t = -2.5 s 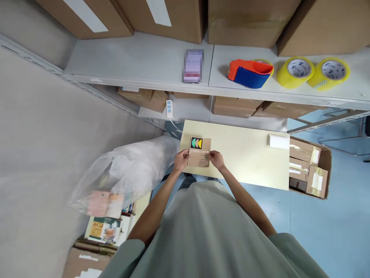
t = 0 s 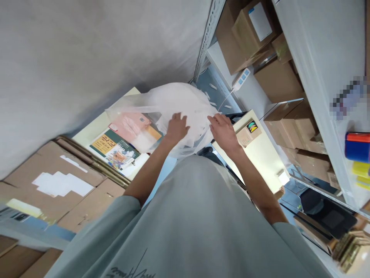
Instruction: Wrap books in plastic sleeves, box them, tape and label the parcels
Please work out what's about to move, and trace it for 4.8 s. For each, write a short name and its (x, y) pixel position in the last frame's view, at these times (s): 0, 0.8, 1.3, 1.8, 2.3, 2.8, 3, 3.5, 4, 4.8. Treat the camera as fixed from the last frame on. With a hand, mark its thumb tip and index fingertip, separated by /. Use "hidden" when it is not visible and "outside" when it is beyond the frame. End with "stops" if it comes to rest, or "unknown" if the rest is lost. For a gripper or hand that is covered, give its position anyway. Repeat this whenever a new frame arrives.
translucent white plastic sleeve: hidden hidden hidden (194, 126) (236, 137) (257, 142) (263, 132) (276, 150) (268, 165) (261, 163)
left hand: (189, 127)/(186, 118) (190, 127)/(189, 112) (182, 121)/(184, 109) (187, 115)/(189, 100) (202, 126)/(202, 99) (221, 121)/(216, 118) (224, 123)/(218, 118) (242, 139)/(234, 132) (264, 144)/(255, 139) (258, 154)/(252, 153)
right hand: (212, 125)/(204, 118) (200, 120)/(194, 114) (197, 126)/(192, 120) (197, 116)/(198, 120) (258, 123)/(244, 115) (312, 139)/(267, 127) (305, 150)/(268, 136) (289, 164)/(281, 163) (287, 182)/(274, 181) (264, 175)/(261, 180)

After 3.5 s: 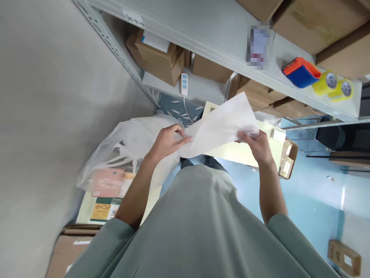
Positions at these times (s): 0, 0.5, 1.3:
translucent white plastic sleeve: (223, 127) (244, 138) (248, 136)
left hand: (190, 138)/(182, 136) (227, 124)/(219, 124) (238, 131)/(233, 134)
right hand: (238, 133)/(238, 133) (269, 141)/(262, 147) (258, 145)/(259, 151)

